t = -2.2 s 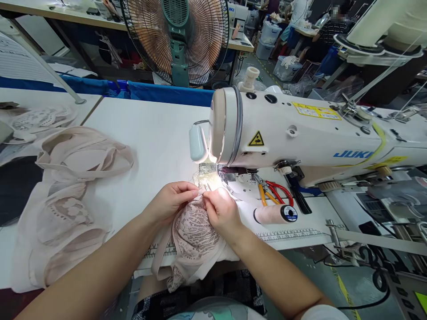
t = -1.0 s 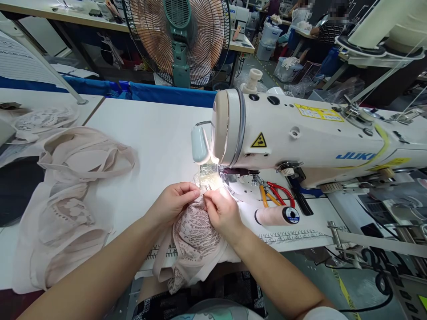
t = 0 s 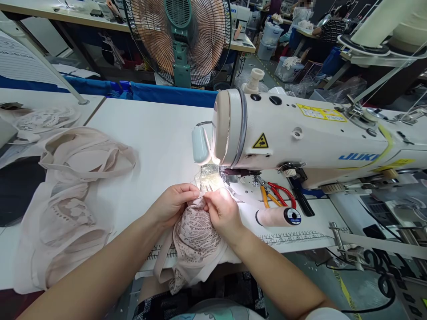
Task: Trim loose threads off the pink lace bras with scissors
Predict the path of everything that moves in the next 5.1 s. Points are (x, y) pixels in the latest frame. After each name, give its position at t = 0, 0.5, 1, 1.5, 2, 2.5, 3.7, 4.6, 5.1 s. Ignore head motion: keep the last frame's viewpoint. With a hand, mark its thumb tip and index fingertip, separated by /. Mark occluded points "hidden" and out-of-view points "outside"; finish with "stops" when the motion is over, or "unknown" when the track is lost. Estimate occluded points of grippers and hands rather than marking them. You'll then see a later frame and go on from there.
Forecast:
pink lace bra: (196, 239) (197, 238) (206, 237) (206, 240) (208, 240) (208, 238) stops
left hand: (203, 194)/(199, 199) (204, 195)/(202, 201) (207, 197)/(206, 199) stops
right hand: (211, 202)/(201, 197) (209, 199)/(203, 200) (218, 192)/(213, 189) (208, 195)/(207, 197) (226, 182)/(224, 186) (251, 193)/(248, 196) (219, 200)/(211, 197) (219, 201)/(211, 199) (219, 201)/(213, 202)

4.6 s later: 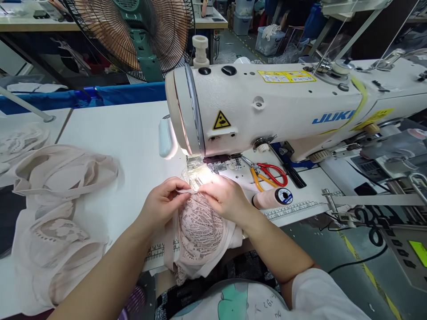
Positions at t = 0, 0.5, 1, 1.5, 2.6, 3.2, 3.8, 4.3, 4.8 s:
left hand: (190, 192)/(190, 191) (190, 193)/(191, 191) (195, 193)/(194, 192) (195, 193)/(194, 192) (195, 194)/(194, 192) (195, 194)/(194, 192) (195, 195)/(195, 193) (196, 195)/(196, 193) (195, 194)/(195, 201)
right hand: (206, 193)/(198, 193) (205, 193)/(200, 195) (204, 195)/(205, 200) (207, 192)/(204, 198) (204, 194)/(198, 195) (204, 193)/(202, 198) (205, 193)/(199, 196) stops

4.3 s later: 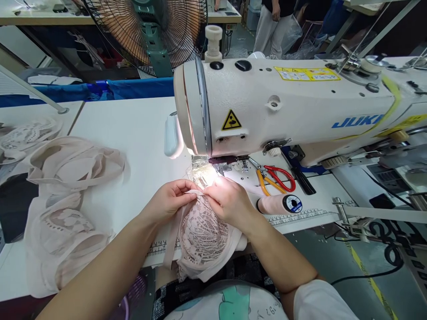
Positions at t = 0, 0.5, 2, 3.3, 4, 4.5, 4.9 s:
pink lace bra: (204, 235) (206, 235) (197, 244) (199, 243) (200, 239) stops
left hand: (200, 195)/(199, 193) (199, 194)/(198, 200) (194, 201)/(192, 207) (198, 197)/(192, 206) (195, 195)/(192, 202) (194, 193)/(191, 201) (194, 194)/(195, 199)
right hand: (209, 195)/(204, 197) (208, 195)/(201, 196) (204, 201)/(193, 204) (198, 199)/(194, 197) (239, 192)/(237, 197) (232, 188)/(227, 192) (203, 199)/(200, 200)

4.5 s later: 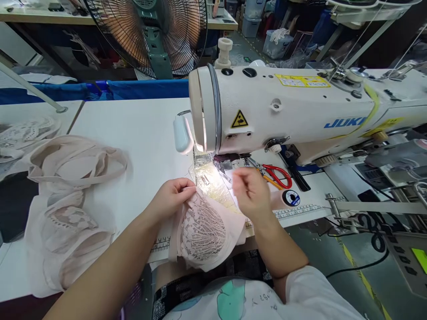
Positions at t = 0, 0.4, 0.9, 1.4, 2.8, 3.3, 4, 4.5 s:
pink lace bra: (204, 230) (204, 231) (204, 231) (204, 231) (195, 235) (198, 234) (194, 233) (198, 227)
left hand: (198, 189)/(195, 196) (199, 190)/(200, 195) (200, 191)/(201, 195) (199, 191)/(201, 195) (191, 193)/(201, 194) (193, 196)/(205, 195) (197, 189)/(196, 195) (199, 186)/(200, 191)
right hand: (236, 182)/(232, 186) (207, 194)/(204, 197) (207, 195)/(204, 199) (207, 196)/(207, 201) (202, 187)/(199, 188) (205, 190)/(200, 188) (203, 185)/(199, 184) (204, 183)/(199, 183)

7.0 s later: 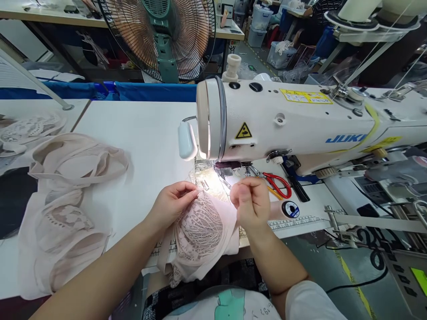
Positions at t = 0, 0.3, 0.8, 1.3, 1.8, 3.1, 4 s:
pink lace bra: (200, 233) (199, 232) (190, 252) outside outside outside outside
sewing needle with thread: (229, 191) hidden hidden hidden hidden outside outside
left hand: (201, 192)/(200, 194) (197, 189)/(195, 193) (196, 197)/(190, 200) outside outside outside outside
right hand: (242, 189)/(239, 190) (280, 186)/(277, 190) (198, 214)/(201, 219) outside unknown

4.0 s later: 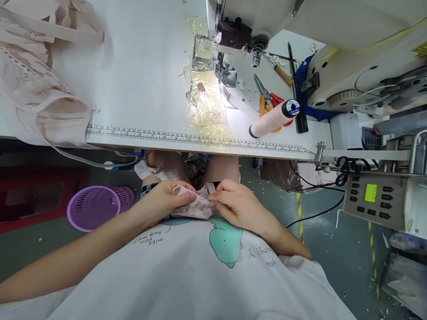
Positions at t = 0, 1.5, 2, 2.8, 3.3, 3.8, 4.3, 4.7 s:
pink lace bra: (197, 204) (200, 205) (200, 205) (200, 206) (194, 199) (180, 194) (185, 192) (185, 189)
sewing needle with thread: (210, 199) (210, 201) (211, 201) (208, 201) (216, 197) (225, 191) (234, 186) (257, 183)
left hand: (200, 195)/(196, 196) (203, 203)/(200, 201) (204, 205)/(201, 201) (206, 205)/(206, 207) (203, 191)/(198, 200) (192, 188)/(190, 194) (181, 189)/(182, 194) (179, 185)/(179, 183)
right hand: (215, 202)/(207, 202) (221, 201)/(209, 204) (221, 202)/(210, 204) (215, 201)/(206, 204) (205, 193)/(197, 192) (189, 190)/(184, 191) (243, 181)/(240, 180) (261, 180)/(259, 177)

